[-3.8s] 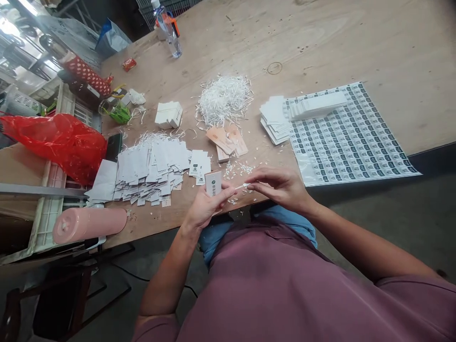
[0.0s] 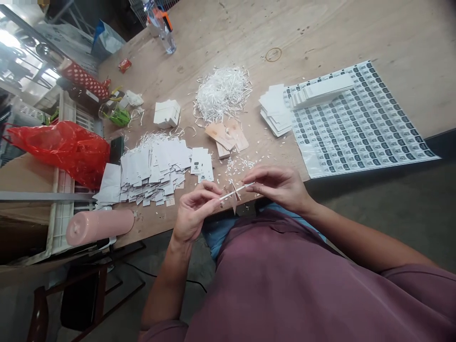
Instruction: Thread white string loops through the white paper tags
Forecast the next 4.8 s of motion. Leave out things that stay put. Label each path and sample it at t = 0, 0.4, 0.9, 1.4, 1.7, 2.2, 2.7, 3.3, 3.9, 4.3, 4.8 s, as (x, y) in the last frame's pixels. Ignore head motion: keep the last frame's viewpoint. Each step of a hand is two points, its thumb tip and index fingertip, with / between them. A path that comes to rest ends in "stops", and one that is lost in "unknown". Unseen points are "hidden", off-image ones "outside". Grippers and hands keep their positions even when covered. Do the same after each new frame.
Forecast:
white and peach paper tag pair: (234, 197) (244, 182) hidden hidden hidden hidden (175, 187) (133, 172) hidden hidden hidden
white string loop: (235, 192) (233, 190) (242, 194) (240, 195) (244, 195) (242, 200) (168, 156) (124, 145) hidden hidden hidden
white printed paper tag: (199, 161) (199, 161) (199, 161) (199, 161) (199, 161) (199, 161) (199, 161) (199, 161) (199, 164) (191, 161) (183, 169)
peach paper tag: (220, 136) (220, 136) (220, 136) (220, 136) (220, 136) (220, 136) hidden hidden hidden hidden (210, 141)
left hand: (222, 200)/(220, 204) (212, 201)/(210, 187) (242, 199)/(239, 199) (244, 198)/(237, 203) (247, 199)/(244, 202) (244, 202)/(242, 206) (177, 181)/(171, 168) (131, 176)/(124, 164) (142, 172)/(138, 161) (191, 167)/(188, 164) (184, 159)/(194, 160)
right hand: (244, 189)/(244, 184) (251, 183)/(249, 176) (246, 194)/(243, 189) (245, 194)/(241, 192) (246, 196)/(243, 192) (245, 203)/(243, 197) (167, 147)/(168, 142) (119, 140)/(121, 138) (200, 169)/(201, 154) (199, 155)/(203, 158) (219, 145)/(204, 138)

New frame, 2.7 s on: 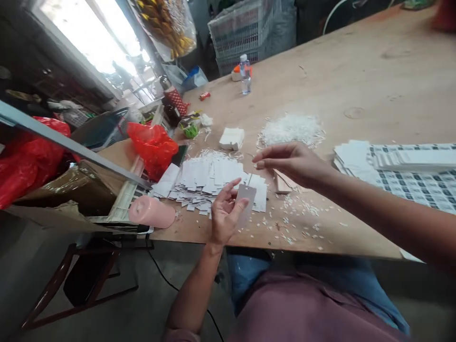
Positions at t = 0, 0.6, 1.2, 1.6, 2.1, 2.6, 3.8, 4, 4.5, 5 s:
white and peach paper tag pair: (245, 203) (200, 176) hidden hidden hidden hidden hidden hidden hidden hidden
white string loop: (251, 174) (202, 152) hidden hidden hidden hidden hidden hidden hidden hidden
white printed paper tag: (257, 188) (257, 188) (253, 188) (253, 183) (248, 188) (274, 178) (313, 202) (317, 206) stops
peach paper tag: hidden hidden hidden hidden (273, 170) (292, 181) (323, 226) (326, 234) (325, 235) (339, 236)
white string loop: hidden hidden hidden hidden hidden hidden (350, 197) (351, 202) (354, 215) (347, 209)
left hand: (248, 198)/(242, 184) (198, 178)/(194, 167) (207, 178)/(206, 167) (251, 189)/(248, 185) (253, 180)/(258, 183) (277, 175)/(269, 175) (342, 191)/(345, 195) (357, 206)/(350, 209) (352, 218)/(334, 215) (356, 215)/(336, 212)
right hand: (255, 167)/(254, 162) (202, 148)/(202, 146) (252, 192)/(257, 179) (261, 180)/(265, 184) (279, 176)/(265, 165) (278, 158)/(278, 162) (365, 193)/(365, 208) (381, 192)/(381, 208) (364, 218)/(354, 207) (356, 210)/(353, 208)

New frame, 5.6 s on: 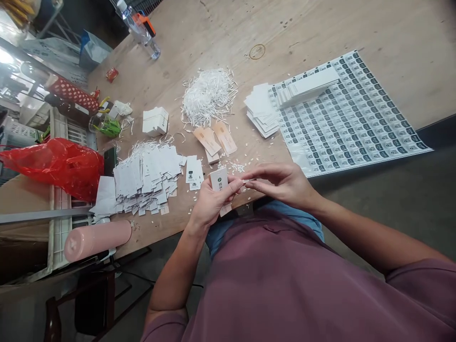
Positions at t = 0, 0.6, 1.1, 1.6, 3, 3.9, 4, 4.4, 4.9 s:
white printed paper tag: (220, 184) (203, 194) (197, 191) (221, 200) (224, 223) (222, 218) (223, 217) (227, 223) (222, 223)
peach paper tag: (225, 208) (208, 215) (205, 213) (231, 227) (228, 245) hidden hidden hidden hidden
white string loop: (244, 182) (240, 186) (243, 182) (242, 193) (223, 205) (219, 196) (218, 196) (219, 197) (218, 201)
left hand: (246, 181)/(240, 185) (227, 192)/(220, 196) (220, 191)/(213, 194) (245, 199)/(237, 200) (216, 211)/(226, 202) (217, 204)/(219, 197) (214, 203)/(219, 197) (219, 202)/(220, 203) (217, 207)/(220, 204)
right hand: (245, 185)/(241, 181) (253, 181)/(254, 180) (267, 175)/(264, 175) (247, 196)/(239, 188) (226, 206)/(222, 210) (223, 196)/(220, 200) (221, 196)/(220, 200) (221, 201)/(222, 203) (220, 203)/(221, 207)

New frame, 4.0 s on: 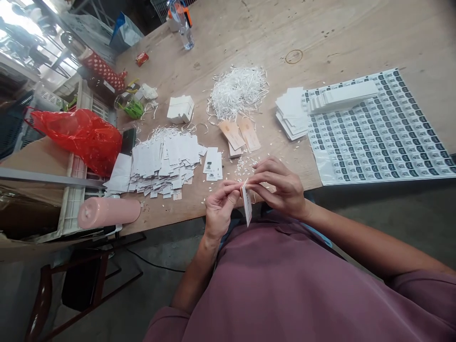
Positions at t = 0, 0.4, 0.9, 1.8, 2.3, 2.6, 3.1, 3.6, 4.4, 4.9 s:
white printed paper tag: (247, 205) (250, 211) (246, 211) (244, 194) (243, 191) (243, 189) (243, 185) (253, 188) (267, 182) (265, 185)
white string loop: (244, 184) (245, 185) (244, 188) (244, 191) (237, 188) (239, 185) (244, 183) (247, 188) (255, 187) (254, 191)
left hand: (240, 190)/(244, 186) (243, 191)/(245, 191) (242, 195)/(247, 192) (229, 189)/(237, 191) (230, 186)/(237, 186) (239, 186)/(240, 180) (224, 181)/(223, 184) (224, 193)/(226, 199) (224, 196)/(228, 199) (229, 192)/(229, 194)
right hand: (248, 185)/(246, 188) (247, 189)/(246, 191) (246, 191)/(246, 195) (239, 205)/(242, 200) (240, 190)/(237, 192) (240, 187)/(237, 195) (258, 179)/(251, 173) (268, 185)/(264, 179) (276, 177)/(273, 175) (271, 184)/(267, 180)

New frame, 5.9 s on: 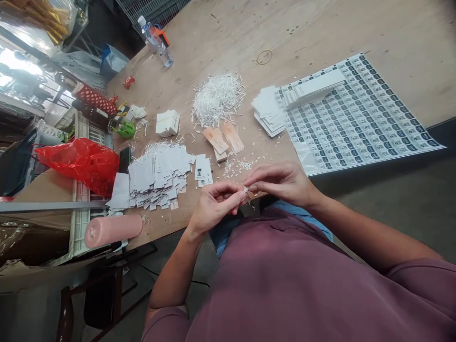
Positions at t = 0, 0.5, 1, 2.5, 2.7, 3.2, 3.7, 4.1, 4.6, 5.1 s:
white string loop: (245, 190) (241, 194) (214, 198) hidden hidden hidden hidden hidden hidden hidden
white printed paper tag: (201, 167) (201, 167) (201, 167) (194, 165) (197, 164) (191, 175) (191, 170) (210, 165) (190, 174) (209, 140)
peach paper tag: (216, 140) (216, 140) (216, 140) (216, 140) (216, 140) (214, 138) (210, 151) (207, 144) hidden hidden
left hand: (251, 194)/(246, 198) (246, 195)/(243, 199) (213, 199)/(214, 203) (193, 172)/(188, 166) (200, 169)/(201, 169) (199, 175)/(197, 173) (189, 162)/(196, 161) (210, 162)/(205, 162) (194, 166)/(194, 164) (220, 130)/(227, 128)
right hand: (247, 189)/(245, 187) (244, 194)/(241, 190) (210, 197)/(212, 195) (198, 160)/(197, 162) (202, 139)/(207, 146) (213, 143)/(207, 132) (203, 134)/(208, 135) (212, 139)/(212, 145) (238, 126)/(238, 131) (214, 107)/(223, 113)

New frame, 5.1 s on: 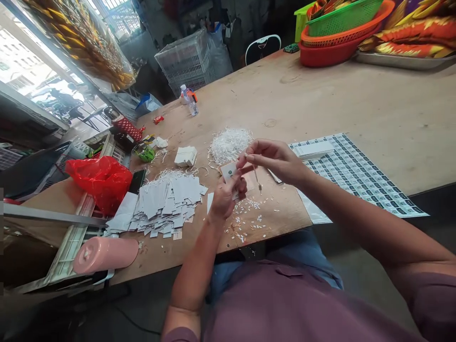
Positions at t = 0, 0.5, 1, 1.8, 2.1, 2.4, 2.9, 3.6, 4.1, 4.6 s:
white printed paper tag: (230, 177) (246, 209) (247, 218) (246, 220) (247, 219) (242, 219) (221, 222) (236, 221) (246, 232) (243, 236)
peach paper tag: hidden hidden (249, 244) (245, 218) (244, 210) (241, 210) (242, 224) (243, 247) (248, 255) (245, 255)
white string loop: (257, 178) (272, 173) (262, 237) (267, 223) (268, 221) (268, 222) (264, 222) (258, 227) (254, 217) (243, 215)
left hand: (244, 171)/(248, 170) (271, 209)/(272, 209) (267, 219)/(268, 230) (267, 220)/(264, 229) (269, 222)/(262, 226) (265, 223)/(256, 227) (243, 226)/(235, 229) (261, 228)/(250, 229) (238, 209)/(254, 218) (241, 218)/(242, 219)
right hand: (246, 157)/(249, 160) (277, 161)/(278, 166) (268, 219)/(266, 219) (269, 224)/(266, 221) (272, 222)/(268, 221) (275, 223)/(273, 222) (281, 220)/(281, 220) (266, 230)/(259, 228) (257, 221)/(252, 223) (248, 222)/(245, 225)

